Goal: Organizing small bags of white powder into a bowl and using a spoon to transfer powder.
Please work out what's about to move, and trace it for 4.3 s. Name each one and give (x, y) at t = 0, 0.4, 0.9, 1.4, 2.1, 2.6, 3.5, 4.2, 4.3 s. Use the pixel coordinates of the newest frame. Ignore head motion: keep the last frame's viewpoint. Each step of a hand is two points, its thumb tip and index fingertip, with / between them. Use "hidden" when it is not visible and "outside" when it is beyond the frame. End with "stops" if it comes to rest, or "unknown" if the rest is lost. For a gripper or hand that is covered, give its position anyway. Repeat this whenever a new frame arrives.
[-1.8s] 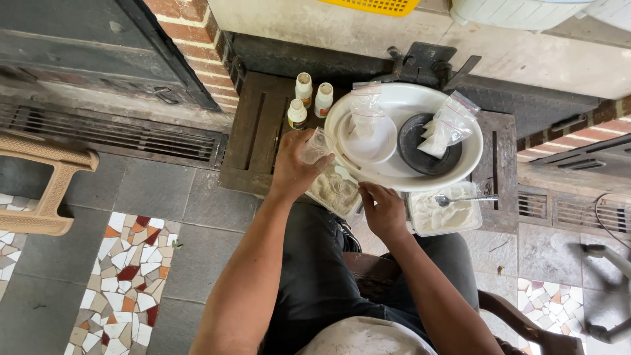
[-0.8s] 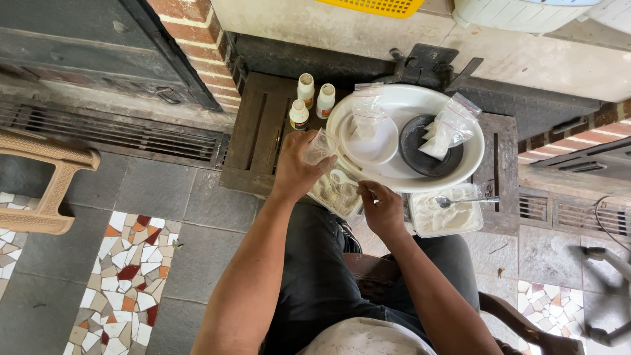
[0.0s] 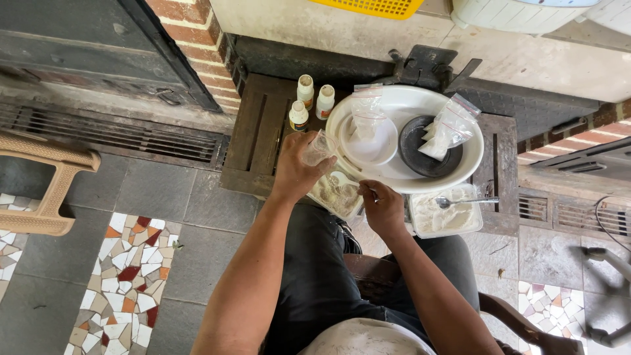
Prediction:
small clear zip bag: (317, 150) (317, 149) (319, 150) (322, 158) (315, 150) (320, 154) (341, 156) stops
white plastic spoon: (354, 183) (362, 184) (405, 166) (347, 164) (349, 195) hidden hidden hidden hidden
left hand: (332, 159)/(317, 134) (331, 158)/(317, 132) (332, 161)/(319, 136) (339, 169)/(328, 141) (330, 159)/(315, 135) (332, 165)/(326, 137) (331, 153)/(333, 142) (329, 152)/(332, 151) (329, 151)/(331, 151)
right hand: (364, 186)/(361, 182) (373, 187)/(369, 183) (422, 168)/(416, 164) (364, 170)/(361, 167) (360, 200)/(356, 197) (332, 168)/(329, 146) (355, 146)/(359, 143) (352, 142)/(352, 135) (355, 144)/(353, 139)

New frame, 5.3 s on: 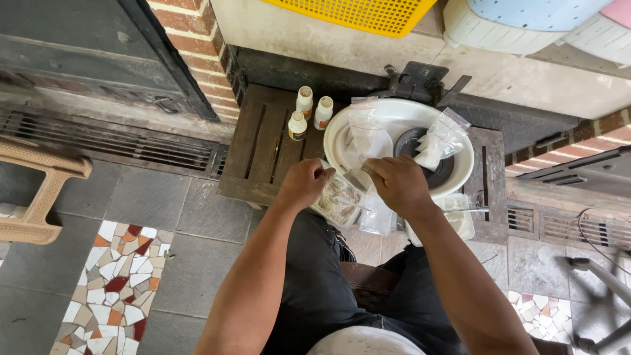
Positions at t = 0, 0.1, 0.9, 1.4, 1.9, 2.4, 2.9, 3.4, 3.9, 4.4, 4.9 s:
small clear zip bag: (356, 177) (362, 172) (382, 164) (380, 173) (369, 170) (366, 167) (381, 152) (366, 151) (363, 145) stops
left hand: (332, 171)/(322, 185) (331, 171)/(322, 185) (329, 170)/(321, 184) (330, 171)/(321, 185) (330, 145)/(364, 161) (352, 171)/(362, 168) (340, 190)/(338, 187) (318, 177)/(319, 185) (324, 178)/(318, 186) (297, 138)/(348, 146) (293, 136)/(353, 146)
right hand: (367, 167)/(365, 164) (373, 166)/(371, 161) (398, 159)/(395, 159) (396, 164)/(397, 161) (394, 152)/(391, 153) (387, 145)/(387, 144) (392, 140)/(392, 138) (375, 147)/(373, 148) (370, 135)/(367, 135) (310, 207)/(314, 161) (323, 190)/(328, 146)

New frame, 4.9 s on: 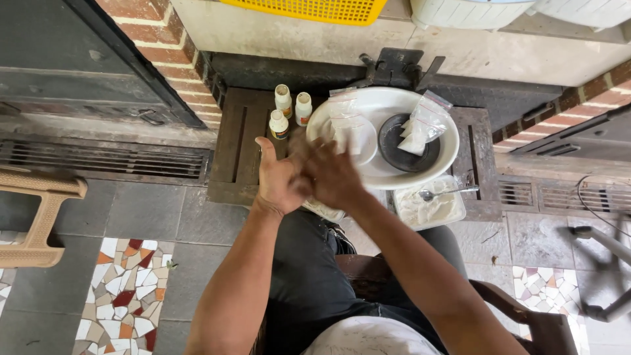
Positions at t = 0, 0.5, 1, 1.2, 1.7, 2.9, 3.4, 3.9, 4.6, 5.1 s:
small clear zip bag: hidden hidden hidden hidden (371, 198) (372, 177) (360, 172) (353, 171) (325, 175) (326, 182)
left hand: (261, 138)/(324, 139) (305, 168)/(311, 155) (306, 170)/(310, 163) (305, 171)/(309, 164) (306, 171)/(310, 163) (334, 176)/(342, 172) (328, 167)/(333, 164) (329, 177)/(331, 173) (324, 171)/(322, 183) (320, 182)/(312, 189)
right hand: (300, 187)/(300, 142) (358, 230)/(361, 212) (355, 221)/(357, 206) (355, 221)/(358, 207) (364, 211)/(364, 206) (398, 176)/(397, 172) (380, 166)/(380, 164) (366, 165)/(366, 161) (326, 180)/(332, 169) (342, 183)/(335, 180)

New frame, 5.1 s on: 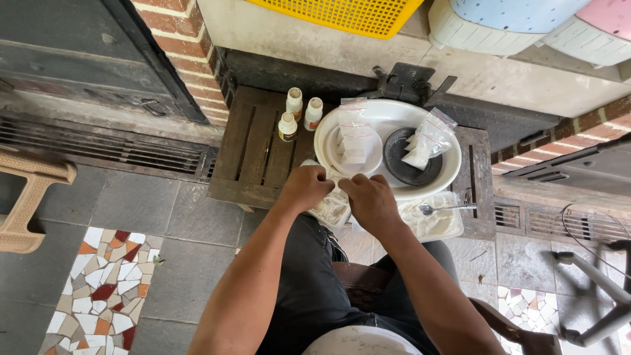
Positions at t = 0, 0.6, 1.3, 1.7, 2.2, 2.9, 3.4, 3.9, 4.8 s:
small clear zip bag: (335, 187) (335, 192) (347, 185) (345, 186) (344, 185) (347, 184) (349, 186) (347, 183) (347, 180)
left hand: (330, 186)/(321, 193) (331, 191)/(323, 198) (342, 205)/(352, 164) (341, 200)/(346, 172) (345, 199)/(347, 173) (354, 198)/(356, 169) (356, 202)/(358, 171) (358, 202)/(355, 165) (358, 195)/(352, 157)
right hand: (351, 190)/(345, 187) (341, 208)/(344, 205) (346, 200)/(345, 195) (345, 206)/(355, 209) (344, 200)/(347, 199) (344, 197)/(355, 204) (347, 199)/(358, 203) (357, 193)/(358, 185) (352, 193)/(354, 178)

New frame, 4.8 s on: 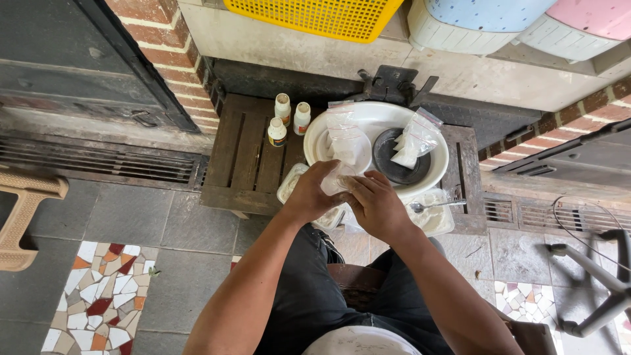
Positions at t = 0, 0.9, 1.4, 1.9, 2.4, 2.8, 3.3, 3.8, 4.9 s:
small clear zip bag: (335, 181) (330, 178) (408, 243) (414, 258) (406, 249) (406, 253) stops
metal spoon: (437, 205) (437, 205) (451, 208) (459, 209) (462, 215) (477, 208) (465, 206) (468, 209) (468, 219)
left hand: (347, 196)/(339, 159) (340, 199)/(330, 163) (410, 265)/(416, 226) (421, 274)/(416, 246) (418, 262)/(406, 236) (417, 265)/(403, 238) (416, 267)/(405, 240) stops
right hand: (341, 195)/(342, 180) (455, 180)/(460, 166) (467, 195)/(481, 188) (464, 199)/(464, 194) (461, 205)/(456, 204) (470, 200)/(467, 197) (459, 200)/(457, 196) (463, 200)/(460, 195) (463, 203)/(467, 210)

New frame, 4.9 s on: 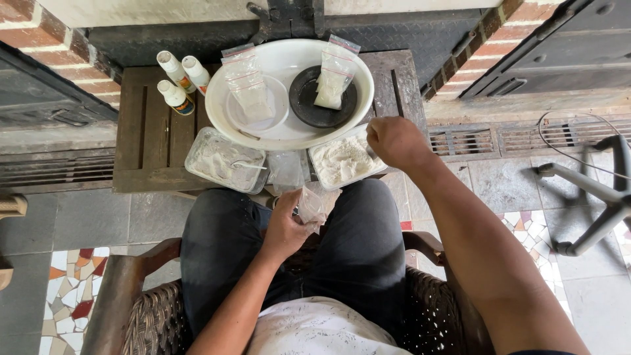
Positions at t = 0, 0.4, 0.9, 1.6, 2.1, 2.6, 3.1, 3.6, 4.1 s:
small clear zip bag: (313, 205) (311, 205) (311, 193) (323, 172) (325, 175) (327, 178) (324, 179) (325, 169) (329, 166)
metal spoon: (372, 151) (373, 151) (371, 139) (368, 134) (368, 135) (366, 137) (372, 132) (373, 128) (368, 131)
left hand: (322, 219)/(310, 189) (320, 219)/(309, 191) (323, 204)/(310, 178) (334, 179)/(322, 157) (335, 187)/(322, 162) (331, 193)/(318, 166) (330, 191)/(316, 165) (331, 182)/(316, 159) (338, 175)/(324, 152)
right hand: (373, 135)/(381, 142) (374, 136)/(380, 143) (380, 124)/(380, 129) (377, 122)/(374, 123) (376, 124)/(373, 127) (375, 125)/(373, 128) (385, 115)/(380, 125) (399, 103)/(388, 114) (389, 107)/(380, 117)

